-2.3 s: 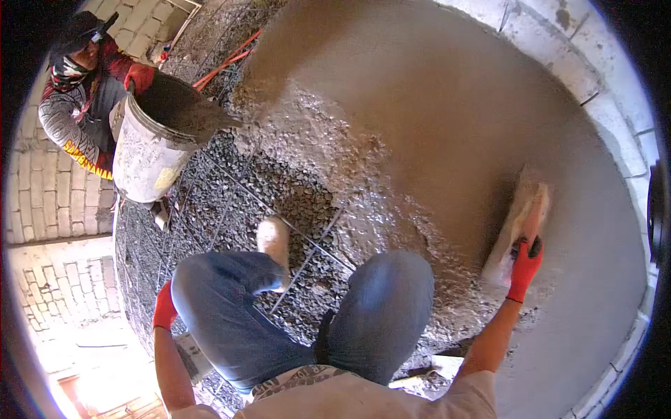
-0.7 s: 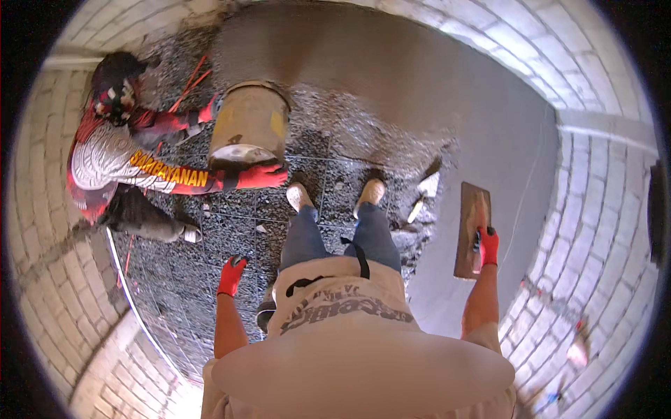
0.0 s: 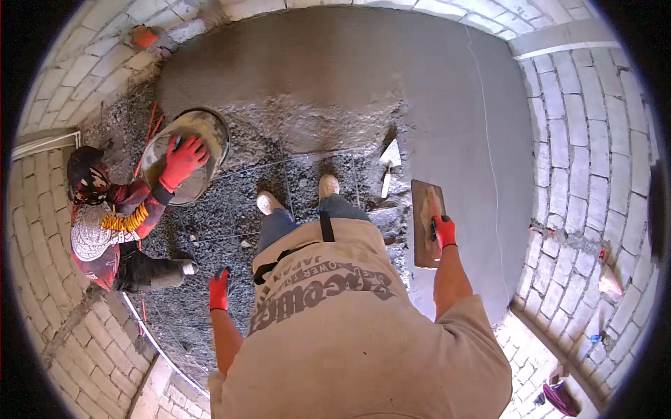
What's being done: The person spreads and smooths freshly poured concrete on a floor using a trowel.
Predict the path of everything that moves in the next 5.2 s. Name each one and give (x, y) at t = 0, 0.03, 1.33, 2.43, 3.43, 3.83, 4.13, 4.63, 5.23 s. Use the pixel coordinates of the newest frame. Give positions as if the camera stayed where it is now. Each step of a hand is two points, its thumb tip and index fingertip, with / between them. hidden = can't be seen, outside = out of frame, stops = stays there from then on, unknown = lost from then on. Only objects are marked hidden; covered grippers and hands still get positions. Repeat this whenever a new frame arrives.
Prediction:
rectangular concrete float with pink handle: (429, 223) (430, 221) (334, 118) (289, 155) (259, 175) (261, 181) (269, 175) (284, 166) (279, 163)
pointed metal trowel: (390, 162) (390, 162) hidden (392, 161) (294, 150) (324, 136) (328, 131) (379, 129) (358, 127)
left hand: (225, 270)/(225, 267) (225, 270)/(224, 267) (227, 196)/(232, 192) (286, 156)/(284, 155) (254, 177)/(253, 176) (255, 183)/(254, 182) (263, 179)/(261, 177) (278, 165)/(275, 165) (274, 165)/(272, 164)
right hand: (434, 215)/(434, 217) (434, 213)/(434, 215) (334, 128)/(339, 119) (383, 184)/(394, 183) (308, 160)/(309, 163) (331, 143)/(338, 139) (335, 138)/(342, 133) (374, 143)/(382, 144) (362, 141)/(360, 146)

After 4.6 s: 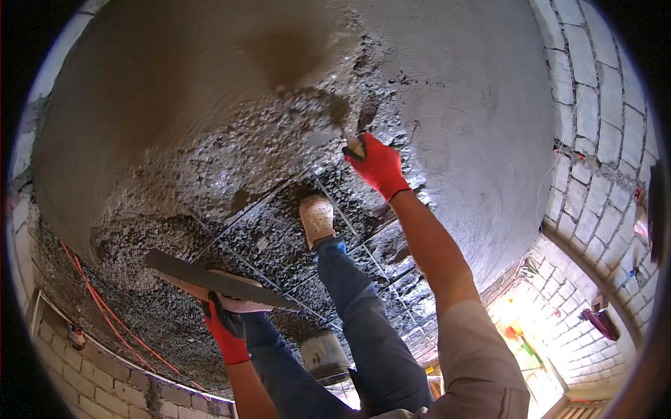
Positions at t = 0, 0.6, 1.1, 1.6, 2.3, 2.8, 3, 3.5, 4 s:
rectangular concrete float with pink handle: (219, 284) (210, 285) (202, 306) (210, 301) (220, 278) (218, 281) (213, 289) (215, 292) (210, 279)
pointed metal trowel: (344, 124) (300, 137) (227, 202) (265, 160) (344, 92) (263, 178) (227, 204) (296, 155) (348, 117)
left hand: (210, 300)/(207, 285) (205, 302)/(202, 289) (198, 320)/(196, 308) (207, 315)/(204, 303) (211, 294)/(206, 279) (214, 300)/(208, 289) (209, 305)/(204, 293) (209, 309)/(206, 297) (204, 295)/(199, 281)
right hand: (345, 156)/(360, 146) (321, 162)/(320, 167) (253, 212)/(258, 198) (281, 170)/(283, 149) (359, 120)/(366, 116) (296, 194)/(300, 189) (252, 213)/(259, 203) (316, 168)/(318, 151) (355, 149)/(364, 145)

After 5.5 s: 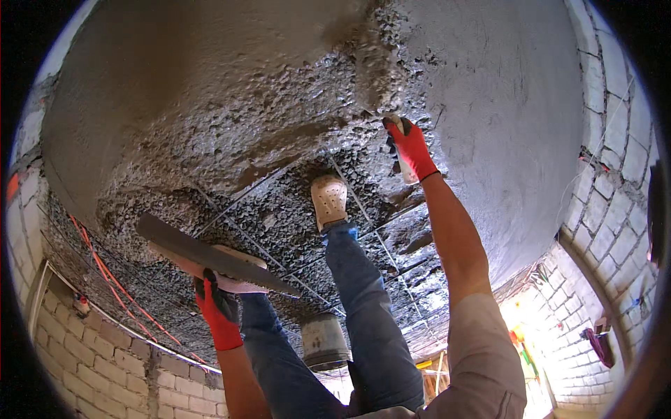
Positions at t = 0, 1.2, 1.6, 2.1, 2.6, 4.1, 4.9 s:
rectangular concrete float with pink handle: (214, 260) (180, 335) (179, 338) (175, 320) (185, 281) (218, 204) (222, 179)
pointed metal trowel: (382, 92) (168, 242) (144, 232) (157, 213) (309, 123) (384, 166) (471, 200)
left hand: (204, 279)/(202, 262) (180, 345)/(176, 333) (180, 349)/(177, 338) (173, 334)/(173, 322) (177, 300)/(183, 285) (198, 208)/(216, 188) (202, 179)/(220, 168)
right hand: (382, 127)/(387, 126) (195, 228)/(195, 207) (166, 219)/(170, 203) (196, 211)/(200, 191) (327, 158)/(343, 146) (366, 210)/(381, 196) (455, 211)/(458, 219)

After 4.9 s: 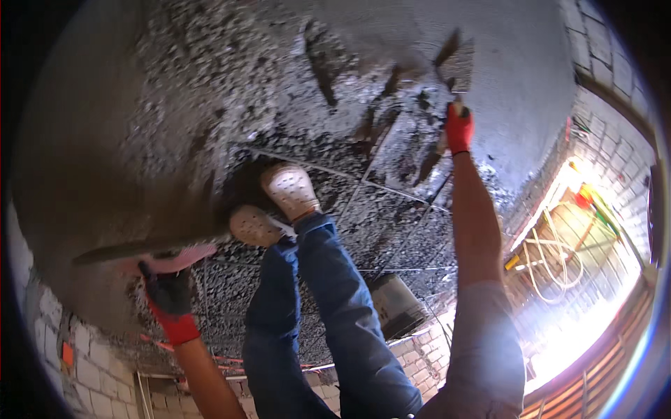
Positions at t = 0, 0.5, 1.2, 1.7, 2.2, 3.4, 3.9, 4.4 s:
rectangular concrete float with pink handle: (157, 252) (173, 234) (301, 7) outside outside outside outside (177, 16)
pointed metal trowel: (457, 82) (437, 155) stops
left hand: (141, 268)/(149, 246) (168, 250)/(174, 231) (153, 342)/(145, 327) (91, 344)/(79, 333) (127, 365)/(115, 357) (127, 340)/(114, 337) stops
right hand: (449, 105)/(459, 111) (216, 295)/(183, 270) (321, 20)/outside outside outside outside outside (170, 7)/(173, 1)

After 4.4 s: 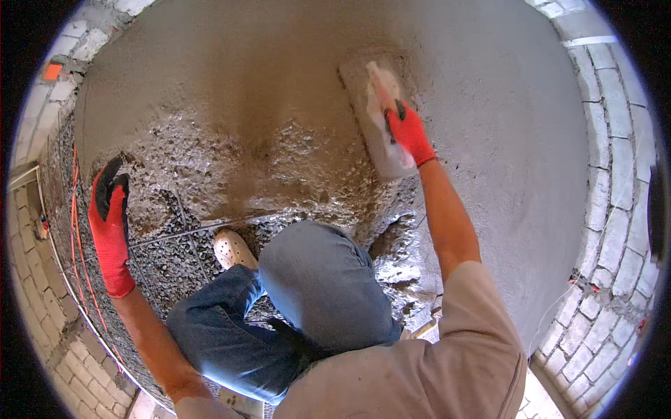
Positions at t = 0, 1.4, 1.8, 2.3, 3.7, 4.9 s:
rectangular concrete float with pink handle: (383, 117) (378, 129) (327, 63) (387, 84) (360, 31) (402, 73)
left hand: (118, 187)/(111, 167) (112, 186)/(104, 165) (115, 208)/(106, 185) (120, 188)/(113, 164) (127, 260)/(115, 232) (129, 216)/(121, 186)
right hand: (390, 110)/(393, 105) (379, 124)/(390, 113) (315, 49)/(338, 39) (384, 76)/(402, 73) (357, 16)/(368, 17) (405, 58)/(405, 56)

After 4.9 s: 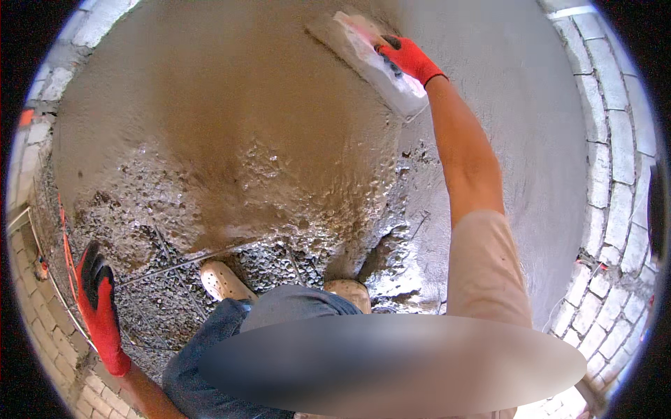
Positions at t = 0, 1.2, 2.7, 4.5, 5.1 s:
rectangular concrete float with pink handle: (375, 65) (384, 119) (386, 37) (343, 45) (326, 66)
left hand: (103, 278)/(90, 249) (99, 257)/(87, 230) (110, 304)/(93, 276) unknown
right hand: (377, 46)/(377, 45) (388, 115)/(386, 100) (386, 20)/(395, 22) (345, 23)/(354, 26) (325, 53)/(330, 47)

